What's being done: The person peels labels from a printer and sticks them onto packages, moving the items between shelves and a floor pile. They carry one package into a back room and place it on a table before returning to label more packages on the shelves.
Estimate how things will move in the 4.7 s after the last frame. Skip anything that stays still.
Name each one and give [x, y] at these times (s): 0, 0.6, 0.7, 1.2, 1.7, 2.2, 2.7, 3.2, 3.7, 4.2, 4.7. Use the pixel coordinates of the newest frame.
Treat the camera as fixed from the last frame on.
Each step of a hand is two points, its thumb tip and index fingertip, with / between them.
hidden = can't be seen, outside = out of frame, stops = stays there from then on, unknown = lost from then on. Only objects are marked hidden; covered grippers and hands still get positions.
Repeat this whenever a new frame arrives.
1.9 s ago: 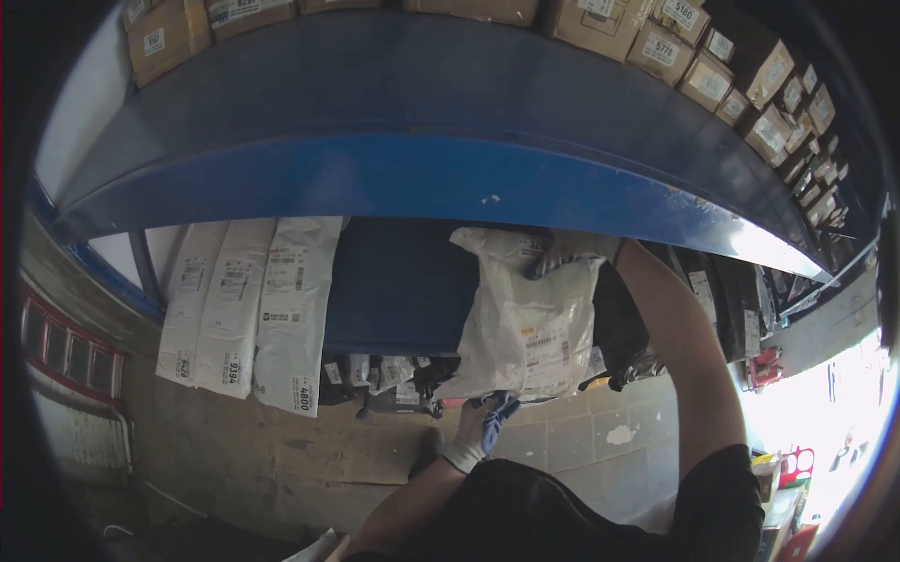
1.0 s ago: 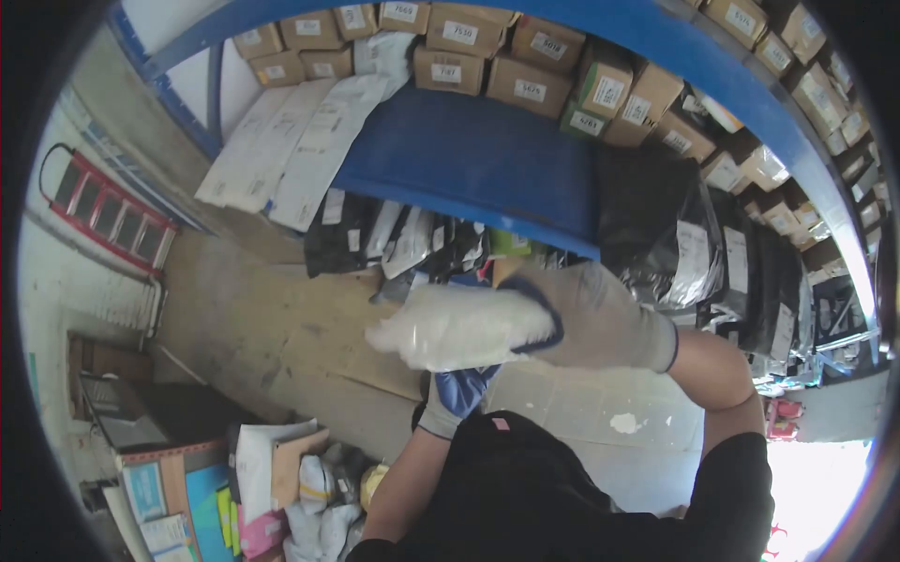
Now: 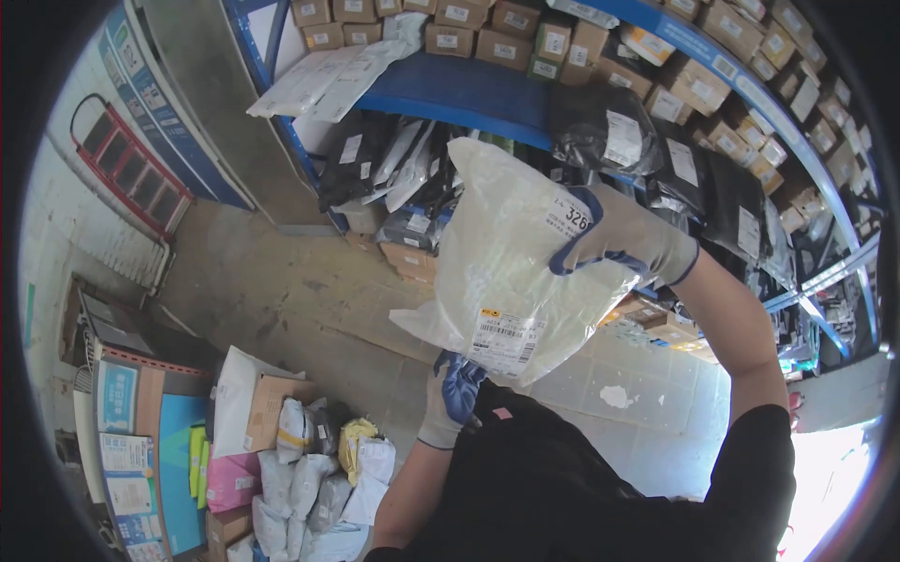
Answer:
white plastic mailer: [515, 267] [567, 291] [568, 290] [515, 371] [583, 278] [401, 263] [212, 225] [180, 199] [175, 145] [224, 97] [275, 69]
left hand: [471, 358]/[473, 341] [508, 396]/[494, 352] [494, 376]/[494, 352] [488, 371]/[508, 353] [507, 331]/[522, 312] [382, 345]/[384, 327] [250, 314]/[240, 302] [185, 278]/[179, 277] [150, 204]/[153, 206] [179, 132]/[183, 134] [213, 88]/[216, 90]
right hand: [551, 269]/[534, 222] [621, 316]/[599, 252] [624, 321]/[603, 256] [576, 412]/[580, 358] [635, 283]/[613, 250] [440, 217]/[409, 210] [222, 206]/[226, 198] [180, 200]/[190, 191] [174, 146]/[184, 139] [222, 97]/[233, 93] [275, 66]/[284, 64]

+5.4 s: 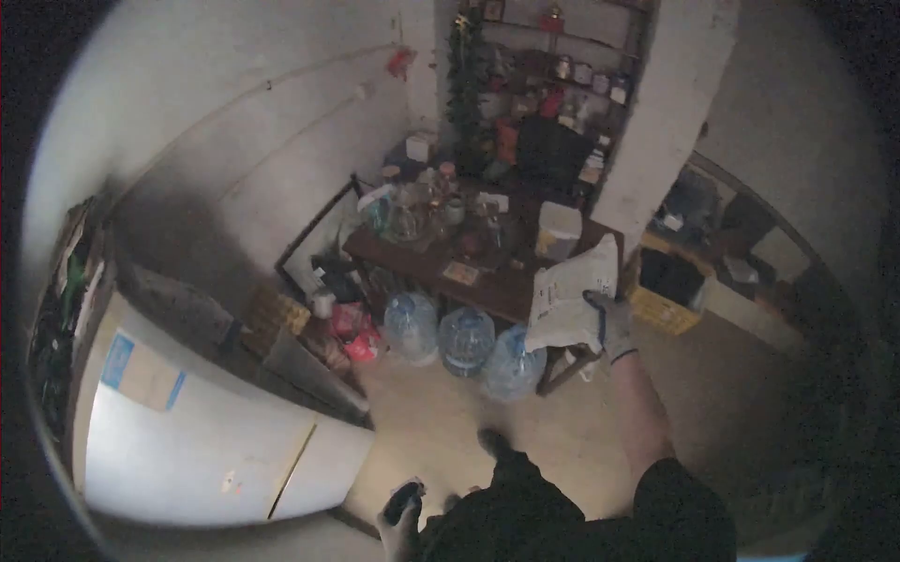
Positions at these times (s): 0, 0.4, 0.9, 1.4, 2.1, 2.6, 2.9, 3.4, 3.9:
strip of white labels: [416, 488] [447, 411] [435, 468] outside hidden hidden hidden hidden hidden
left hand: [425, 500]/[430, 492] [463, 425]/[461, 418] [445, 475]/[436, 468] outside unknown
right hand: [593, 292]/[608, 281] [603, 280]/[604, 279] [551, 300]/[565, 280] outside unknown

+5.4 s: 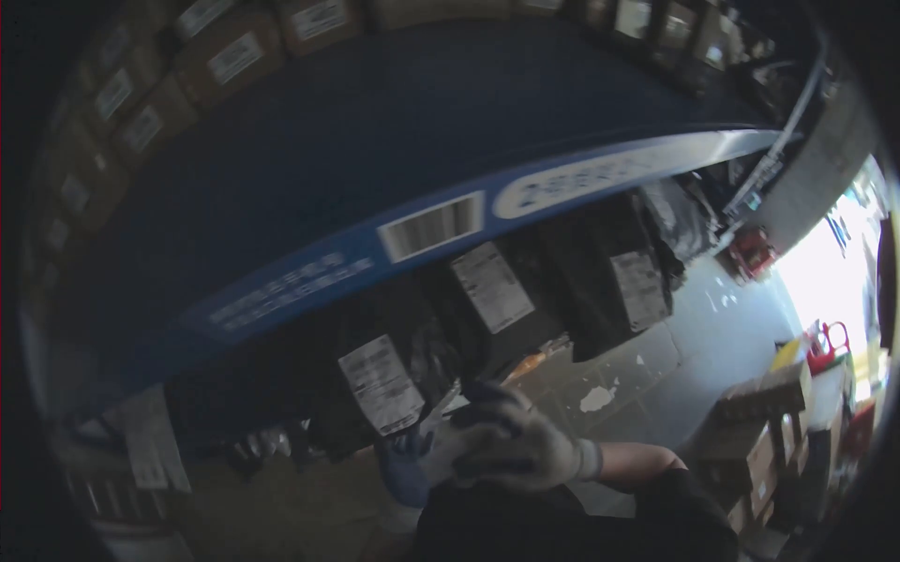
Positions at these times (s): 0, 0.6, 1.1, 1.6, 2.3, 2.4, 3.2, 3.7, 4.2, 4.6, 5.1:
black plastic mailer: [368, 372] [375, 367] [389, 372] [387, 370] [393, 377] [398, 369] [387, 464] [482, 496] [500, 486] [492, 489] [480, 401]
strip of white labels: hidden hidden hidden hidden hidden hidden hidden hidden [473, 494] [465, 507] [456, 512]
white label 2519: hidden hidden hidden hidden hidden hidden [435, 445] [525, 462] hidden hidden hidden
left hand: [379, 436]/[387, 423] [367, 448]/[380, 431] [414, 456]/[408, 445] [410, 458]/[419, 449] [430, 442]/[436, 421] [423, 441]/[430, 423] [395, 509]/[395, 495] [475, 538]/[467, 524] [485, 514]/[475, 508] [483, 546]/[472, 544] [461, 526]/[460, 519]
right hand: [472, 477]/[459, 464] [390, 210]/[383, 207] [364, 219]/[378, 235] [357, 212]/[344, 222] [358, 185]/[344, 191] [362, 190]/[350, 193] [407, 520]/[367, 449] [529, 491]/[491, 468] [532, 472]/[523, 454] [539, 473]/[519, 453] [547, 417]/[529, 390]

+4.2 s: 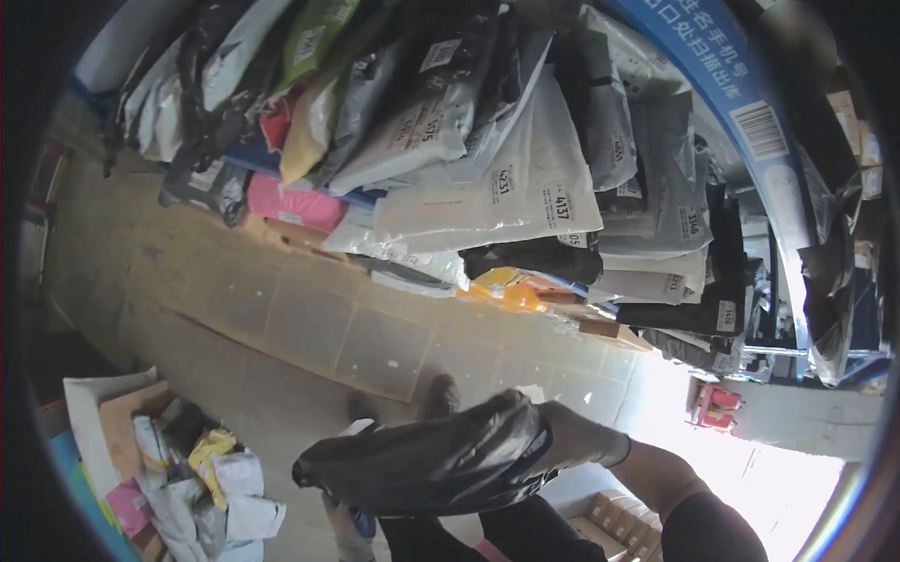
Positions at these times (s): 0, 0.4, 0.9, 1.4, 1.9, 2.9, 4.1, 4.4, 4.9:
black plastic mailer: [429, 461] [410, 456] [528, 287] [462, 409] [647, 394] [708, 134] hidden hidden hidden
strip of white labels: [360, 427] [319, 413] [310, 435] [350, 444] [401, 453] [569, 408] [552, 410] [587, 448] hidden
left hand: [358, 481]/[344, 451] [306, 487]/[292, 471] [302, 467]/[307, 449] [295, 468]/[312, 441] [412, 476]/[406, 453] [577, 432]/[571, 425] [557, 425]/[553, 420] [623, 462]/[598, 453] unknown
right hand: [512, 480]/[502, 430] [515, 484]/[502, 424] [623, 405]/[604, 337] [558, 477]/[568, 414] [673, 444]/[682, 438] [741, 182]/[739, 164] [729, 168]/[735, 173] [743, 290]/[757, 274] outside

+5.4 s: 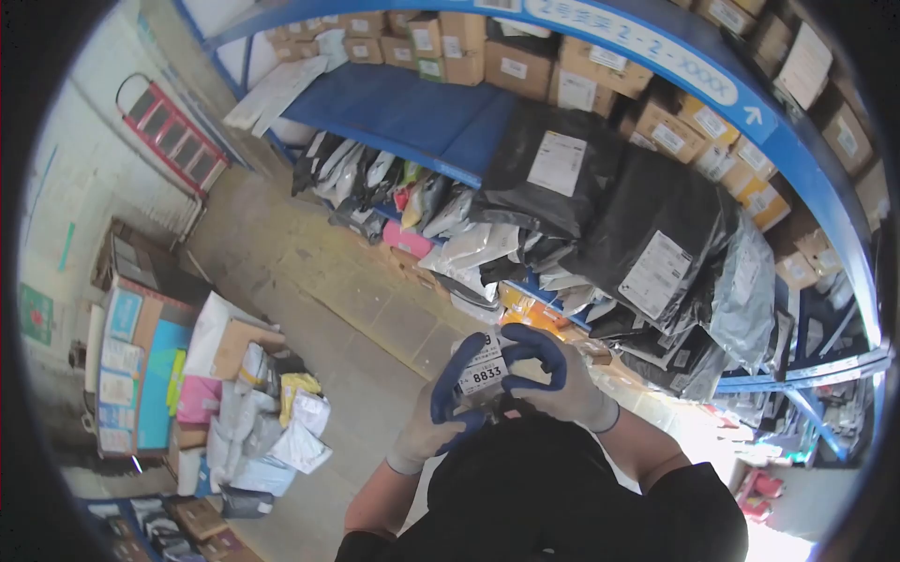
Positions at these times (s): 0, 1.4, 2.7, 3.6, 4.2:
small black plastic mailer: [548, 169] [536, 186] [482, 160] [483, 145] [489, 127]
strip of white labels: [481, 365] [497, 243] [477, 242] hidden hidden
white label 8833: [484, 377] [560, 231] [576, 193] [515, 193] [519, 179]
left hand: [482, 414]/[483, 354] [485, 219]/[501, 202] [473, 219]/[469, 199] [506, 240]/[509, 213] [490, 191]/[507, 190]
right hand: [502, 383]/[503, 334] [564, 260]/[567, 241] [519, 224]/[569, 207] [512, 227]/[517, 208] [480, 203]/[522, 172]

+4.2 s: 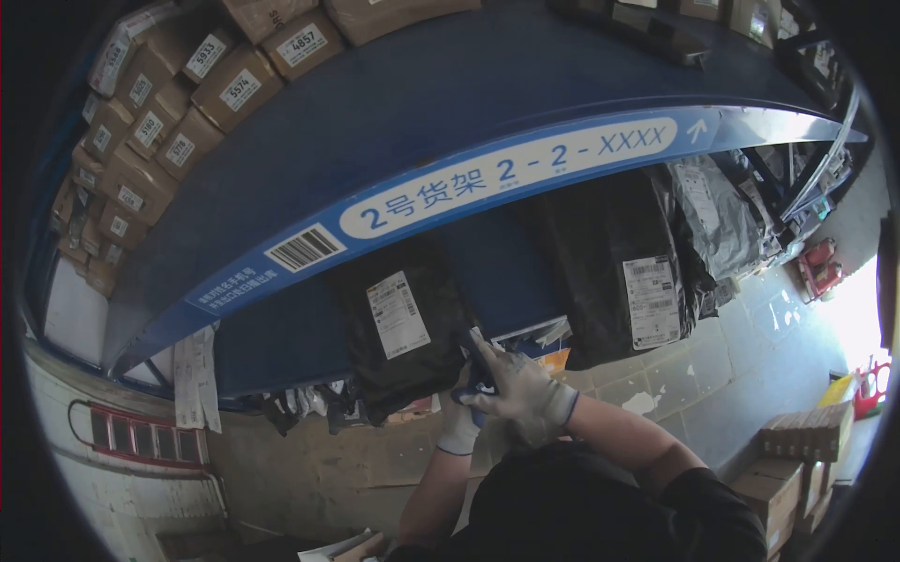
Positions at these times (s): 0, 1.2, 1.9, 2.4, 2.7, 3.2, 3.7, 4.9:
strip of white labels: hidden [584, 410] [581, 424] [594, 414] [595, 423] [612, 417] [621, 407] hidden
white label 488: hidden [582, 414] [580, 426] [595, 427] [596, 425] hidden hidden [743, 302]
left hand: [454, 360]/[463, 339] [595, 432]/[580, 377] [596, 432]/[597, 393] [584, 415]/[592, 377] [594, 424]/[601, 391] [572, 407]/[594, 391] [603, 389]/[605, 370] [553, 361]/[562, 346]
right hand: [464, 396]/[469, 330] [597, 409]/[601, 381] [591, 432]/[593, 406] [612, 425]/[611, 396] [606, 431]/[611, 400] [623, 423]/[624, 412] [652, 424]/[650, 418] [720, 337]/[740, 317]

